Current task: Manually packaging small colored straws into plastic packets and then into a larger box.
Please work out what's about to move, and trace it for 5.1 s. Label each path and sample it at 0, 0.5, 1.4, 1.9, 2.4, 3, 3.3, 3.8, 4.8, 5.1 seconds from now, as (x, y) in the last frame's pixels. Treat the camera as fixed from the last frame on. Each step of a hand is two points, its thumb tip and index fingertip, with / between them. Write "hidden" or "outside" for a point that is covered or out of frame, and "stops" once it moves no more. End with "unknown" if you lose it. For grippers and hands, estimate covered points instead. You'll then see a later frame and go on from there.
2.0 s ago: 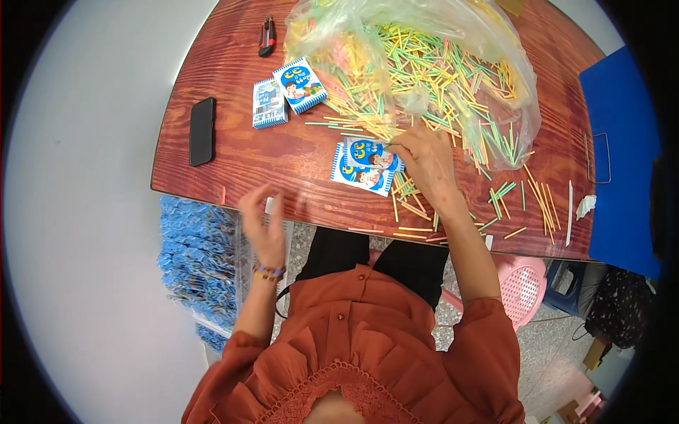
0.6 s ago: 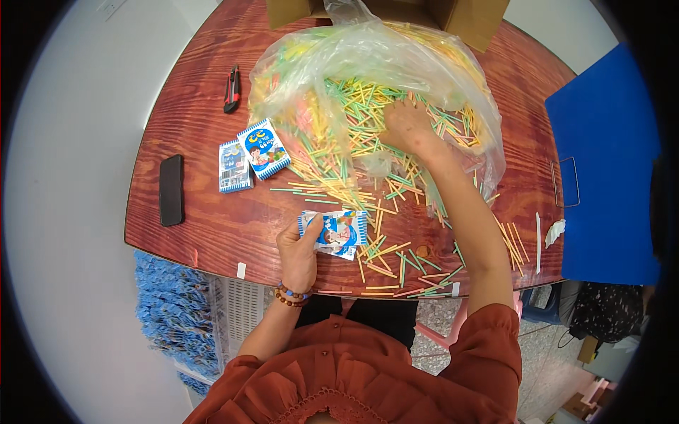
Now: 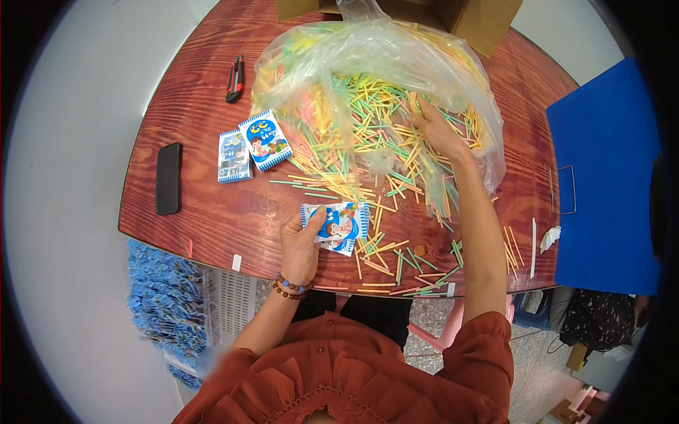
blue and white plastic packet: (335, 222) (340, 221) (347, 206) (348, 213) (345, 210) (352, 198) (329, 190) (296, 197) (248, 179) (245, 176)
bunch of colored straws: (414, 105) (415, 107) (448, 188) (417, 220) (408, 213) (383, 189) hidden hidden hidden hidden
left hand: (321, 212)/(327, 210) (326, 212)/(331, 209) (329, 197)/(342, 201) (328, 203)/(339, 205) (325, 200)/(334, 199) (331, 196)/(346, 182) (305, 191)/(325, 175) (294, 203)/(295, 185) (244, 194)/(235, 182) (247, 198)/(227, 182)
right hand: (408, 117)/(413, 100) (407, 110)/(398, 111) (457, 179)/(448, 165) (420, 215)/(410, 203) (400, 210)/(394, 201) (417, 179)/(391, 175) (367, 181)/(364, 180) (308, 185)/(306, 176) (255, 166)/(265, 155) (307, 198)/(317, 185)

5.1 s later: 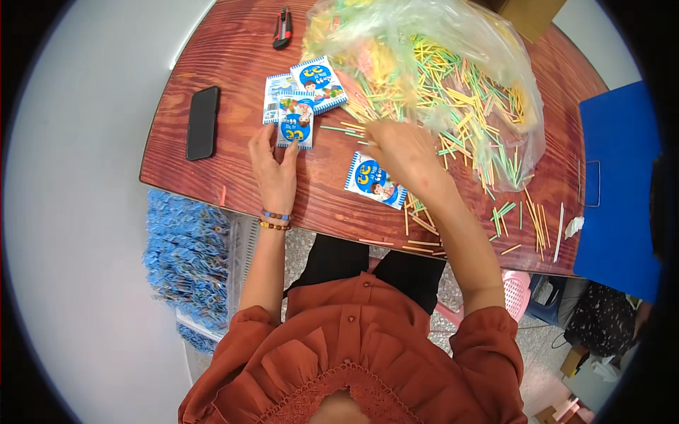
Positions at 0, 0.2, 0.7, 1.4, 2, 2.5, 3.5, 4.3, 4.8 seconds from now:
blue and white plastic packet: (376, 181) (379, 181) (373, 174) (398, 180) (387, 181) (380, 175) (379, 174) (394, 167) (414, 173)
bunch of colored straws: hidden hidden hidden hidden hidden hidden (466, 80) (482, 114) (501, 167)
left hand: (295, 144)/(275, 126) (347, 158)/(340, 138) (362, 162)/(357, 152) (382, 172)/(386, 169) (368, 167)/(378, 174) (360, 165)/(371, 170) (359, 163)/(371, 168) (377, 157)/(389, 163) (389, 159)/(405, 168)
right hand: (363, 148)/(374, 137) (394, 172)/(403, 160) (402, 164)/(407, 159) (418, 178)/(414, 177) (487, 94)/(492, 108) (468, 99)/(479, 97) (448, 105)/(455, 93) (482, 110)/(480, 105) (500, 159)/(495, 150)

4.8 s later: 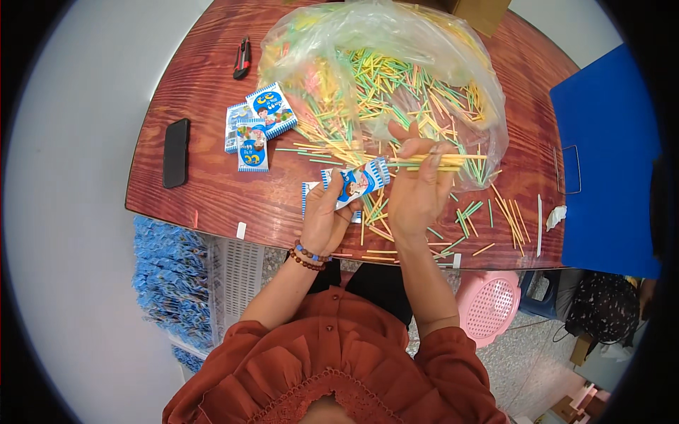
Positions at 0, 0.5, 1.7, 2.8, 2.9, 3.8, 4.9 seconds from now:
blue and white plastic packet: (356, 181) (346, 176) (298, 157) (250, 153) stops
blue and white plastic packet: (331, 204) (331, 204) (331, 204) (328, 191) (327, 189) (352, 196) (353, 195)
bunch of colored straws: (437, 162) (394, 157) hidden hidden hidden hidden hidden
left hand: (333, 172)/(350, 178) (324, 170)/(343, 164) (288, 165)/(287, 151) (316, 192)/(304, 183) (317, 187)/(306, 176) (332, 182)/(344, 184) (336, 184)/(344, 185)
right hand: (434, 154)/(429, 146) (385, 155)/(375, 134) (332, 147)/(325, 139) (347, 183)/(352, 177) (349, 177)/(352, 173) (450, 160)/(449, 161) (462, 158)/(457, 154)

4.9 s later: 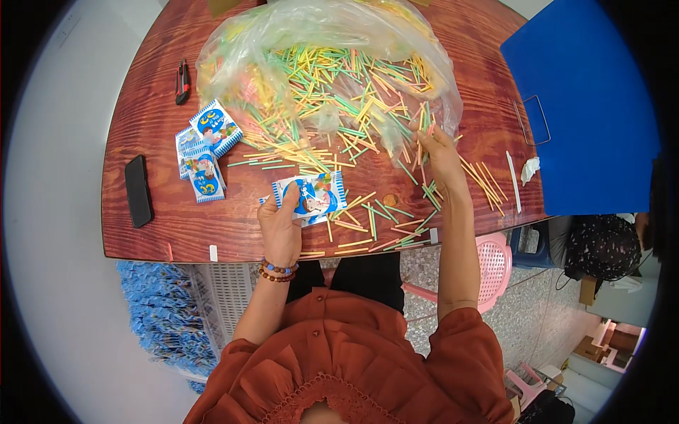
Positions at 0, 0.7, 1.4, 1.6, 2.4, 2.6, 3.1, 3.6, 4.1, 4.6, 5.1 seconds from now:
blue and white plastic packet: (310, 195) (314, 189) (302, 185) (304, 185) (290, 176) (285, 178) (284, 176) (243, 174) (214, 191) (204, 175) (201, 179)
bunch of colored straws: (424, 125) (428, 132) (360, 169) (351, 167) hidden hidden hidden hidden hidden hidden hidden
small pinch of colored straws: hidden hidden hidden hidden hidden (367, 136) (322, 151) hidden hidden hidden hidden
left hand: (291, 188)/(299, 186) (294, 182)/(307, 178) (278, 178)/(296, 173) (280, 179)/(297, 172) (269, 175)/(286, 164) (266, 178)/(282, 165) (264, 175)/(283, 158) (233, 183)/(246, 161) (201, 208)/(199, 189) (223, 195)/(198, 183) (224, 197)/(201, 187)
right hand: (417, 132)/(411, 129) (418, 127)/(414, 122) (361, 166)/(358, 154) (353, 164)/(350, 153) (370, 142)/(373, 139) (371, 140)/(377, 138) (327, 151)/(325, 149) (356, 157)/(359, 140) (239, 174)/(232, 169) (247, 163)/(252, 152) (299, 185)/(304, 177)

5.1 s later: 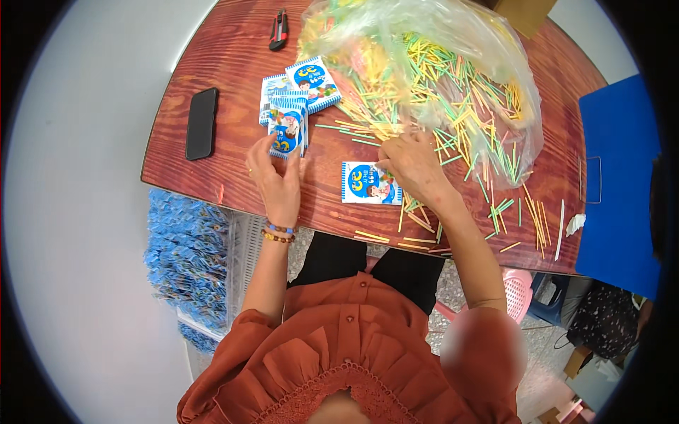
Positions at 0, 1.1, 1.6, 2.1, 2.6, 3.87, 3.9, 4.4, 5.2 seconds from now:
blue and white plastic packet: (371, 182) (373, 164) (372, 169) (356, 165) (354, 165) (359, 161) (360, 161) (364, 161) (392, 152)
bunch of green and yellow straws: hidden hidden hidden hidden (425, 43) (452, 61) (455, 60) (434, 73) (479, 141)
left hand: (302, 155)/(280, 137) (359, 153)/(362, 151) (347, 155)/(355, 153) (337, 154)/(343, 150) (335, 155)/(341, 150) (338, 152)/(348, 149) (339, 152)/(349, 149) (345, 154)/(354, 149) (368, 143)/(383, 146)
right hand: (381, 166)/(389, 161) (390, 162)/(390, 165) (427, 53)/(427, 65) (401, 36)/(417, 38) (415, 46)/(412, 40) (447, 64)/(443, 56) (447, 65)/(443, 58) (426, 77)/(431, 74) (479, 130)/(470, 122)

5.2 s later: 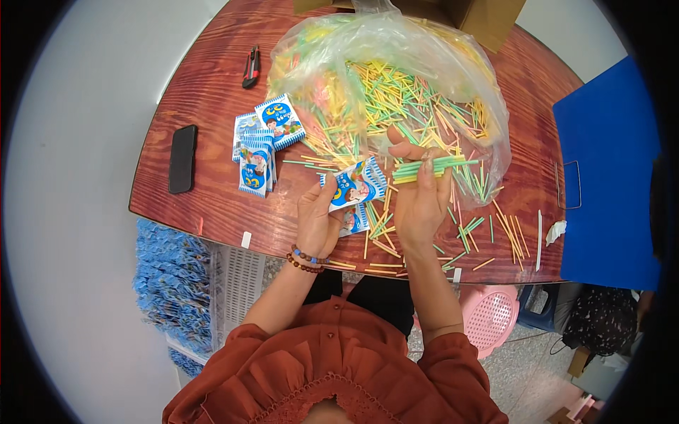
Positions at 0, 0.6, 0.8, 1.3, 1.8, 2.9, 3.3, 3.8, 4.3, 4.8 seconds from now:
blue and white plastic packet: (353, 184) (354, 189) (357, 181) (308, 172) (258, 174) stops
blue and white plastic packet: (348, 220) (348, 220) (348, 220) (348, 220) (348, 220) (346, 203) (337, 200) (327, 200) (324, 200) (331, 200)
bunch of green and yellow straws: (430, 169) (390, 179) hidden hidden hidden hidden hidden hidden hidden hidden
bunch of colored straws: hidden hidden hidden hidden hidden hidden hidden hidden (388, 97) (418, 98)
left hand: (330, 177)/(345, 179) (332, 180)/(350, 176) (333, 175)/(351, 164) (287, 183)/(296, 170) (269, 196)/(251, 180) (336, 189)/(337, 190) (317, 186)/(323, 189) (306, 188)/(312, 190) (309, 188)/(313, 189) (315, 189)/(319, 190)
right hand: (429, 158)/(420, 150) (384, 182)/(377, 156) (372, 181)/(372, 142) (329, 173)/(323, 168) (296, 169)/(299, 160) (366, 193)/(367, 196) (382, 106)/(388, 107) (378, 104)/(379, 102) (381, 105)/(390, 105) (413, 98)/(408, 102)

